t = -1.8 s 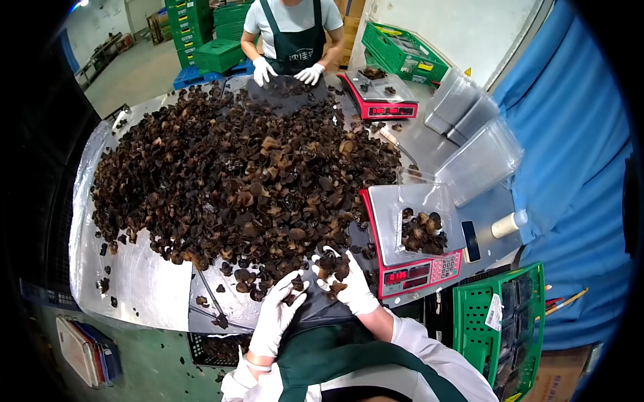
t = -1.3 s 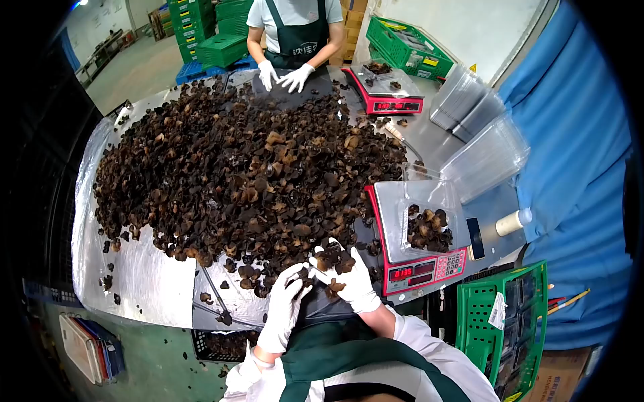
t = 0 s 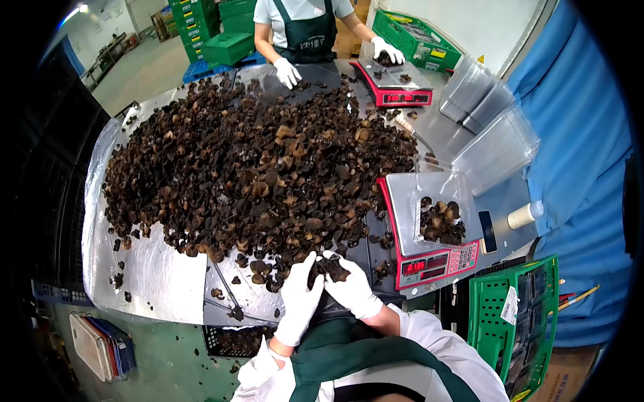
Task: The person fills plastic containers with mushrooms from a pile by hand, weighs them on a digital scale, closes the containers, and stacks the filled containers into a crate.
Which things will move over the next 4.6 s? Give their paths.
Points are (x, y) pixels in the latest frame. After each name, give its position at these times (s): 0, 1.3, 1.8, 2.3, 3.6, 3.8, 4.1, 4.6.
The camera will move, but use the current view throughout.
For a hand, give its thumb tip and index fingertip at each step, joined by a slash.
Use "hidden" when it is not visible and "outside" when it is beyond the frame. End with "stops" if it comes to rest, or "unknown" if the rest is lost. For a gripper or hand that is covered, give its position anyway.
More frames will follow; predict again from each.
handful of dark mushrooms: (329, 269) (356, 286) (453, 222) hidden hidden hidden hidden hidden
dark mushroom piece: hidden hidden hidden hidden hidden (348, 251) (443, 217) hidden
left hand: (321, 277)/(312, 255) (335, 284)/(337, 274) (397, 224)/(398, 222) (389, 213)/(383, 206) (351, 246)/(344, 240) (352, 253)/(351, 248) (444, 223)/(446, 209) (411, 237)/(407, 225)
right hand: (338, 264)/(324, 253) (363, 278)/(356, 276) (455, 228)/(455, 221) (497, 204)/(486, 205) (471, 219)/(470, 211) (474, 221)/(474, 213) (478, 222)/(478, 212) (468, 193)/(470, 185)

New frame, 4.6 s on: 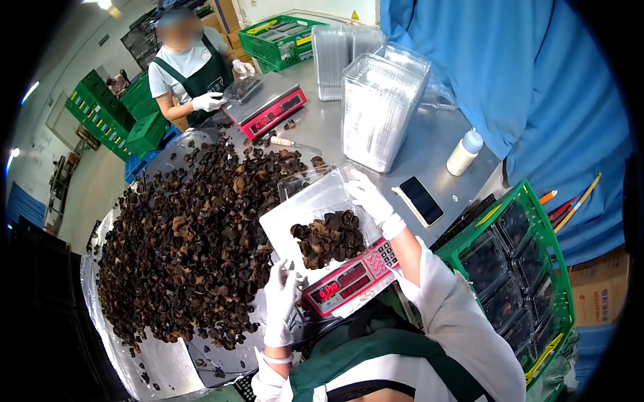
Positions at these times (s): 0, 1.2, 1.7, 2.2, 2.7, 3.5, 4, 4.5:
clear plastic clamshell container: (324, 223) (315, 314) (310, 277) (557, 335) hidden hidden hidden hidden
clear plastic clamshell container: hidden hidden hidden hidden hidden (395, 47) (335, 227) (335, 223)
left hand: (293, 274)/(288, 262) (262, 293)/(259, 283) (289, 284)/(293, 278) (361, 272)/(363, 267) (395, 281)/(399, 275) (274, 345)/(276, 338) (234, 359)/(229, 350) (214, 309)/(188, 297)
right hand: (349, 189)/(353, 175) (351, 280)/(339, 271) (374, 294)/(373, 284) (583, 329)/(579, 334) (536, 201)/(541, 183) (398, 70)/(400, 76) (338, 281)/(330, 262) (223, 308)/(191, 288)

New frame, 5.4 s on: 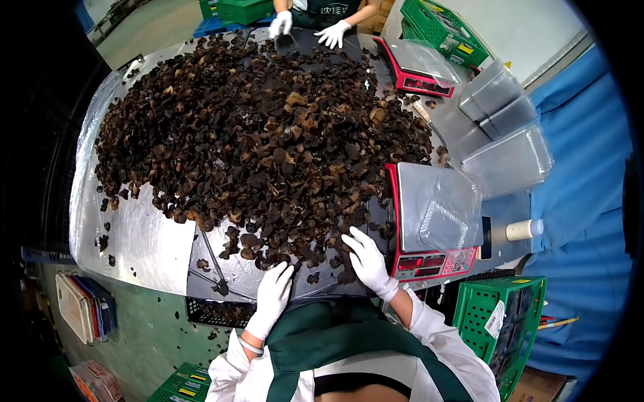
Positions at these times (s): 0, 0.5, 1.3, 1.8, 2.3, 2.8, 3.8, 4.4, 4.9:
handful of dark mushrooms: hidden (347, 263) (362, 252) (435, 215) (453, 224) (447, 230) stops
left hand: (290, 281)/(291, 268) (297, 286)/(298, 272) (301, 266)/(307, 255) (430, 212)/(428, 205) (445, 206)/(440, 201) (437, 220)/(439, 209) (252, 310)/(246, 301) (282, 279)/(277, 265) (293, 277)/(288, 258)
right hand: (352, 254)/(345, 237) (341, 276)/(343, 250) (368, 239)/(360, 228) (443, 227)/(439, 204) (477, 218)/(469, 206) (485, 219)/(475, 214) (309, 264)/(301, 238) (359, 267)/(356, 255) (316, 268)/(311, 243)

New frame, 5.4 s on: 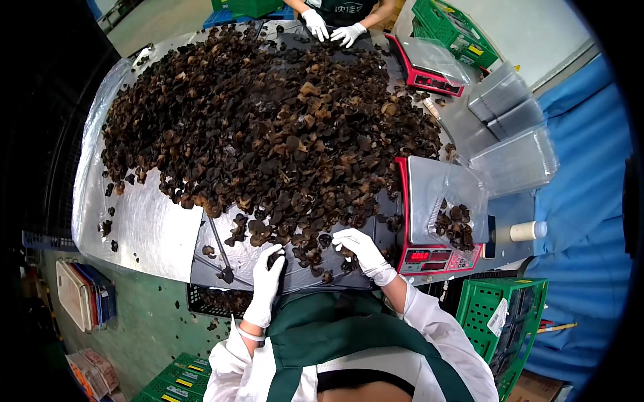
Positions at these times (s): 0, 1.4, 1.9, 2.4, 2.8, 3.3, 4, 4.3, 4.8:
handful of dark mushrooms: hidden (306, 234) (297, 223) (331, 222) (334, 226) (332, 224) (326, 225) (324, 223) (330, 230)
left hand: (282, 259)/(280, 246) (269, 238)/(262, 222) (277, 228)/(274, 219) (273, 225)/(278, 221) (282, 229)/(287, 224) (291, 228)/(294, 224) (317, 233)/(311, 221) (288, 219)/(287, 210) (331, 224)/(327, 215)
right hand: (342, 239)/(335, 238) (332, 219)/(329, 202) (311, 224)/(305, 209) (344, 203)/(322, 199) (357, 206)/(330, 199) (353, 207)/(326, 201) (350, 207)/(323, 200) (356, 206)/(327, 197) (347, 210)/(323, 206)

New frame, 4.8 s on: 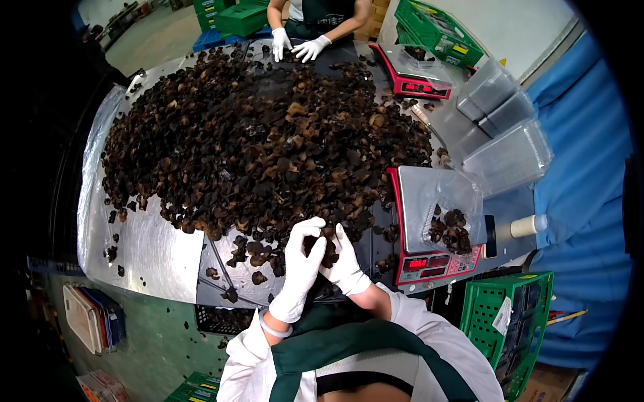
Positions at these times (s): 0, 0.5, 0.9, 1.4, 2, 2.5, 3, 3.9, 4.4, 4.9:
handful of dark mushrooms: (325, 246) (356, 230) (466, 229) hidden hidden hidden hidden hidden hidden hidden
handful of dark mushrooms: hidden hidden hidden hidden hidden hidden (312, 283) (312, 283) (304, 277) (334, 255)
left hand: (324, 241)/(319, 233) (240, 241)/(247, 229) (185, 283)/(190, 275) (193, 310)/(179, 304) (285, 295)/(282, 280) (310, 305)/(303, 280) (279, 263)/(274, 262) (269, 292)/(263, 287) (298, 294)/(296, 277) (272, 262)/(280, 258)
right hand: (341, 226)/(317, 224) (378, 212)/(352, 204) (486, 214)/(478, 207) (377, 254)/(381, 241) (331, 292)/(320, 274) (324, 296)/(320, 264) (296, 253)/(300, 251) (333, 273)/(336, 244) (316, 285)/(303, 270) (338, 228)/(318, 231)

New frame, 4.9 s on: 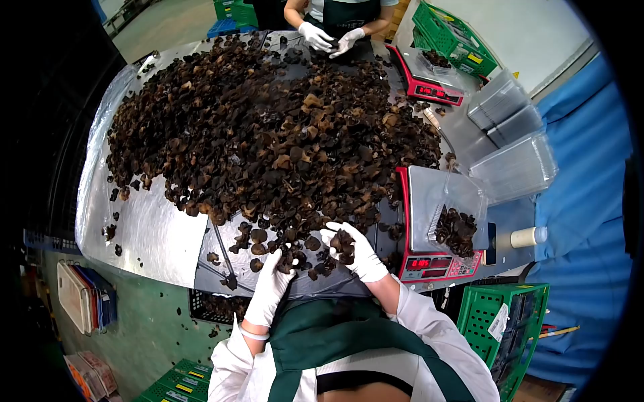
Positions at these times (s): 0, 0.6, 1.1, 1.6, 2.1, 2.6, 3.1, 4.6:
handful of dark mushrooms: (340, 247) (333, 238) (326, 243) (335, 233) (470, 225) hidden hidden hidden
small bunch of dark mushrooms: hidden hidden hidden hidden hidden (325, 263) (327, 260) (414, 255)
left hand: (276, 251)/(285, 247) (266, 238)/(284, 228) (315, 244)/(312, 223) (323, 273)/(323, 264) (257, 313)/(255, 307) (284, 276)/(283, 269) (287, 270)/(285, 263) (391, 267)/(400, 244)
right hand: (346, 221)/(326, 222) (351, 217)/(326, 207) (341, 222)/(318, 215) (351, 218)/(331, 210) (469, 216)/(474, 208) (345, 247)/(344, 242) (336, 256)/(336, 249) (414, 253)/(408, 242)

